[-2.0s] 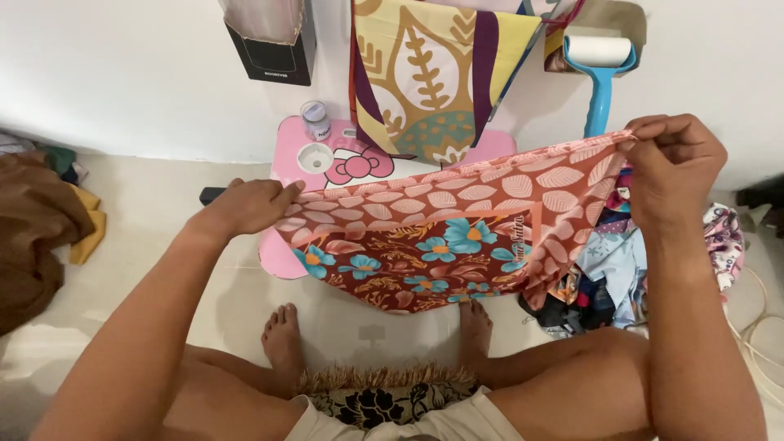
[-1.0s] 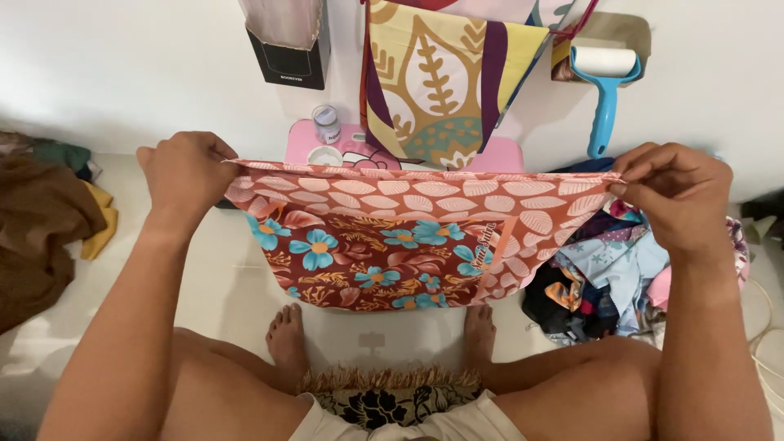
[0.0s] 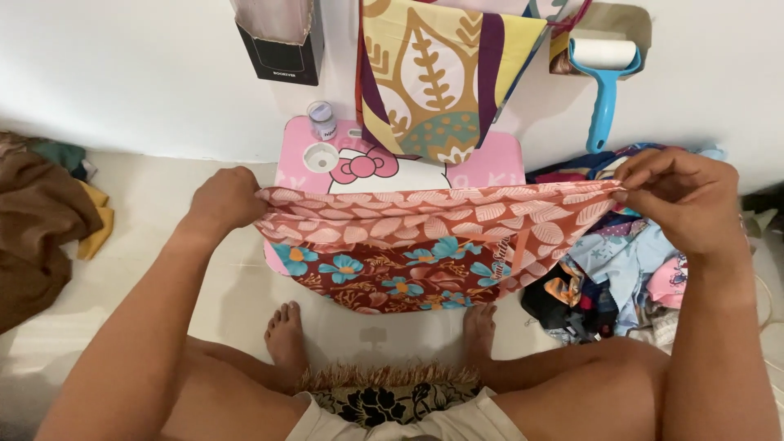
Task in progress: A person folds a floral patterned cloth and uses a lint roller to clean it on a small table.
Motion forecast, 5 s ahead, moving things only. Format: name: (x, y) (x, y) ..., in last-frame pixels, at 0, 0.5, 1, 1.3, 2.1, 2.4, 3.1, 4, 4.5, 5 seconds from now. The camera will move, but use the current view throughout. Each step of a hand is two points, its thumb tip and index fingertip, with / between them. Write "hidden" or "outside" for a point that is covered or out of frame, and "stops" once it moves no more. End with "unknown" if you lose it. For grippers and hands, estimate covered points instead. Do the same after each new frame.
red floral cloth with leaf border: (416, 247) (420, 231) (427, 235) (432, 232) (443, 230) (434, 242) (416, 236) (413, 237) stops
left hand: (255, 199)/(246, 206) (266, 184)/(262, 180) (273, 177)/(268, 177) (274, 190)/(269, 183) (254, 182)/(244, 169) (239, 192)/(240, 171) (246, 179)/(250, 168) (237, 185)/(236, 175) (228, 186)/(231, 180) (229, 181)/(232, 171)
right hand: (623, 199)/(632, 187) (645, 181)/(662, 168) (661, 170)/(683, 160) (659, 168)/(682, 159) (735, 181)/(749, 175) (691, 176)/(710, 145) (637, 179)/(640, 167) (632, 178)/(635, 170) stops

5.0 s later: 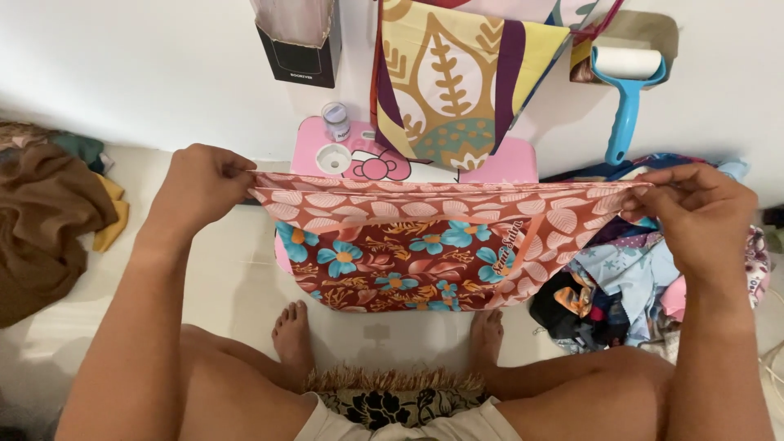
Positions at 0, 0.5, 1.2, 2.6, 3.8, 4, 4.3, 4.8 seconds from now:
red floral cloth with leaf border: (416, 243) (425, 238) (424, 234) (419, 239) (421, 260) (417, 270) (413, 260) (399, 246)
left hand: (243, 182)/(246, 171) (215, 171)/(218, 160) (204, 182)/(208, 170) (176, 151)/(180, 139) (367, 185)/(353, 120) (463, 212)/(473, 151) (449, 192)/(450, 179) (420, 160)/(410, 150)
right hand: (643, 188)/(649, 182) (703, 211)/(711, 202) (731, 192)/(737, 183) (727, 202)/(738, 195) (507, 173)/(525, 145) (457, 192)/(465, 166) (458, 184)/(467, 164) (436, 229)/(444, 206)

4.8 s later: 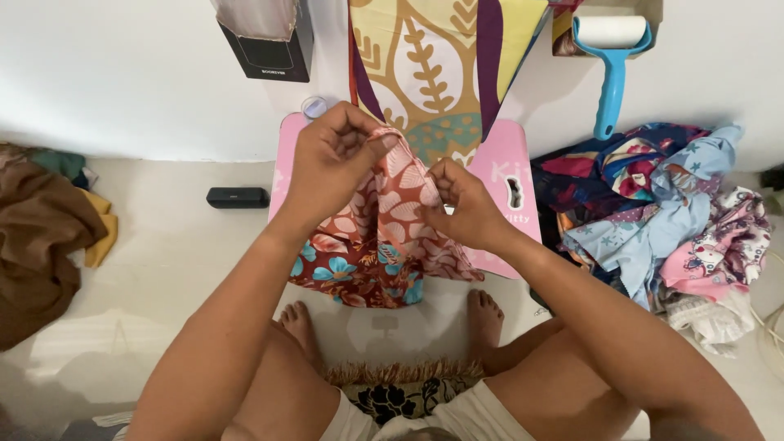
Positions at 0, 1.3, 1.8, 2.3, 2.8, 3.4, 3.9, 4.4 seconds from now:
red floral cloth with leaf border: (380, 233) (347, 219) (382, 244) (382, 222) (385, 217) (399, 205) (399, 226) (400, 249)
left hand: (392, 141)/(381, 132) (91, 101)/(79, 115) (64, 194)/(59, 180) (144, 163)/(124, 156) (203, 129)/(202, 126) (117, 127)/(106, 115) unknown
right hand: (419, 212)/(425, 188) (515, 211)/(518, 189) (651, 215)/(652, 199) (606, 143)/(613, 135) (581, 138)/(584, 125) (698, 126)/(707, 119) unknown

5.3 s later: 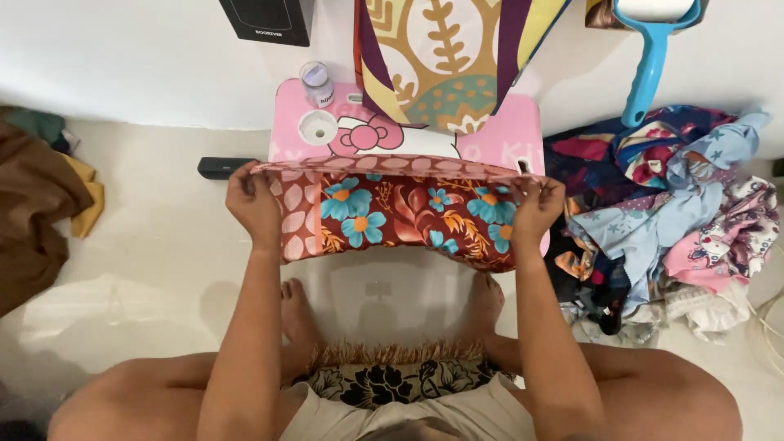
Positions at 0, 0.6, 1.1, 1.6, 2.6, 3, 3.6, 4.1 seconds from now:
left hand: (255, 172)/(255, 166) (275, 151)/(277, 145) (277, 139)/(276, 133) (311, 159)/(302, 144) (326, 196)/(314, 168) (311, 205)/(292, 179) (397, 229)/(388, 207) (494, 227)/(489, 216)
right hand: (534, 181)/(539, 185) (511, 162)/(515, 161) (526, 147)/(531, 147) (480, 166)/(496, 144) (471, 198)/(493, 167) (544, 215)/(549, 214) (513, 247)/(520, 249) (508, 245)/(528, 236)

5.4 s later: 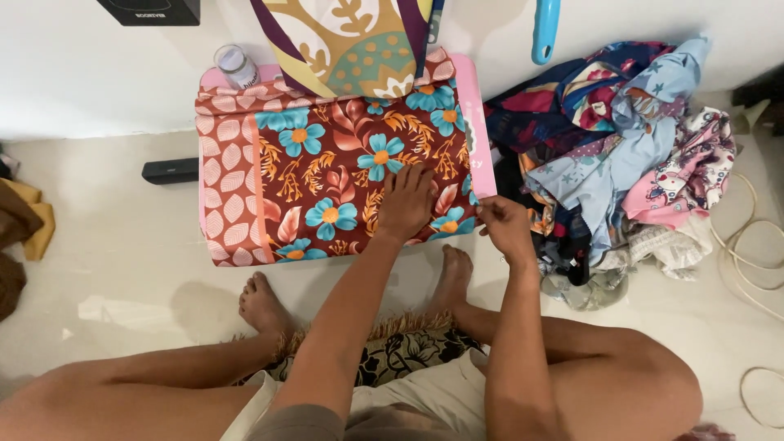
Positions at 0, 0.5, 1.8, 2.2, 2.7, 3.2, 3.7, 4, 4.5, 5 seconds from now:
left hand: (433, 190)/(433, 171) (434, 190)/(433, 171) (434, 189)/(433, 171) (433, 189)/(432, 172) (433, 189)/(432, 171) (433, 190)/(431, 171) (449, 226)/(445, 225) (444, 225)/(440, 225) (447, 225)/(440, 224) (456, 224)/(452, 215)
right hand: (480, 213)/(476, 208) (469, 230)/(471, 224) (472, 221)/(474, 212) (480, 216)/(480, 213) (474, 225)/(475, 224) (476, 221)/(477, 222) (480, 211)/(476, 213) (469, 221)/(470, 216) (467, 223)/(471, 218) (474, 229)/(480, 218)

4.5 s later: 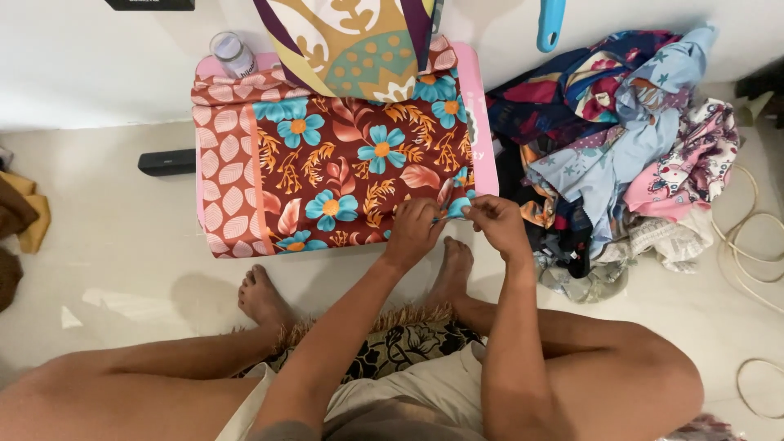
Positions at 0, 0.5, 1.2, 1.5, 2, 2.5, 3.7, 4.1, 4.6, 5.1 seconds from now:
left hand: (446, 216)/(439, 216) (455, 215)/(451, 206) (464, 201)/(462, 173) (384, 175)/(378, 147) (272, 180)/(251, 156) (260, 222)/(236, 184) (226, 244)/(224, 246) (252, 267)/(227, 226) (240, 257)/(236, 227) (233, 258)/(241, 227)
right hand: (466, 214)/(470, 209) (473, 220)/(479, 209) (478, 231)/(486, 220) (475, 189)/(489, 172) (432, 175)/(457, 144) (436, 209)/(461, 153) (463, 224)/(442, 192) stops

